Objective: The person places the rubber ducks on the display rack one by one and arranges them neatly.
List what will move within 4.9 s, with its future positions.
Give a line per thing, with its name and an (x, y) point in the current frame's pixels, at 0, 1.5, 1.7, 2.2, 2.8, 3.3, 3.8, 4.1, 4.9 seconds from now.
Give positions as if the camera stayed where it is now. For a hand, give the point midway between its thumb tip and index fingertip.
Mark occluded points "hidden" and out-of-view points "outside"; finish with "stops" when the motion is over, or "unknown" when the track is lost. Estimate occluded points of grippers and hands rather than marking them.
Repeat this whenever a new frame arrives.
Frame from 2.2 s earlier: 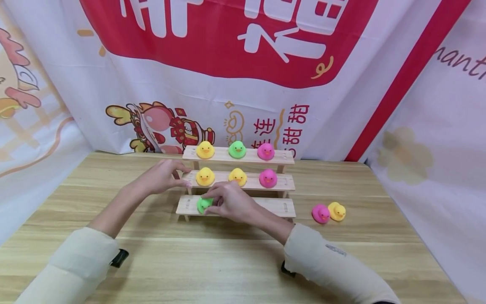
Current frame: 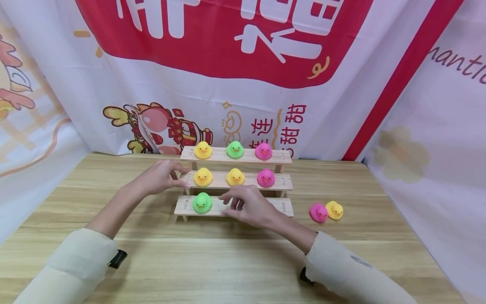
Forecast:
pink rubber duck: (319, 213) (319, 213) (319, 213) (320, 213) (318, 212) (309, 208) (302, 202) (293, 200) (270, 202)
right hand: (217, 207) (300, 205) (308, 205) (316, 210) (317, 212) (307, 207) (297, 202) (289, 199) (267, 200)

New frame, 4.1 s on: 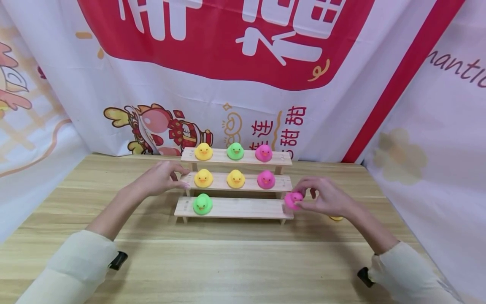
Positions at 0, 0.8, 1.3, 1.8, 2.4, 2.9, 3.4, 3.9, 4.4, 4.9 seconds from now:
pink rubber duck: (293, 201) (271, 203) (262, 205) (252, 205) (239, 205) stops
right hand: (289, 201) (267, 202) (258, 205) (248, 205) (235, 205) stops

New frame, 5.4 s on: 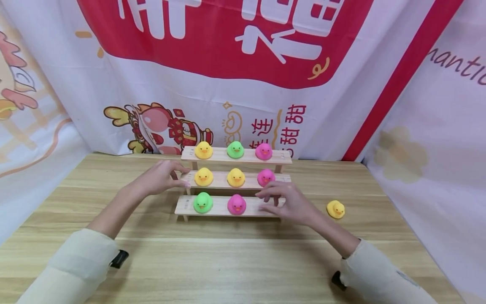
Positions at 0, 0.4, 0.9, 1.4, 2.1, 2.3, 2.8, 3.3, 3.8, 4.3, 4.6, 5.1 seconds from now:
yellow rubber duck: (336, 209) (336, 209) (336, 209) (336, 209) (336, 209) (336, 209) (332, 207) (319, 205) (308, 204) (294, 205) (286, 205) (274, 206)
right hand: (254, 203) (276, 203) (302, 200) (321, 200) (330, 208) (330, 209) (328, 208) (315, 205) (305, 205) (290, 206) (281, 205) (268, 204)

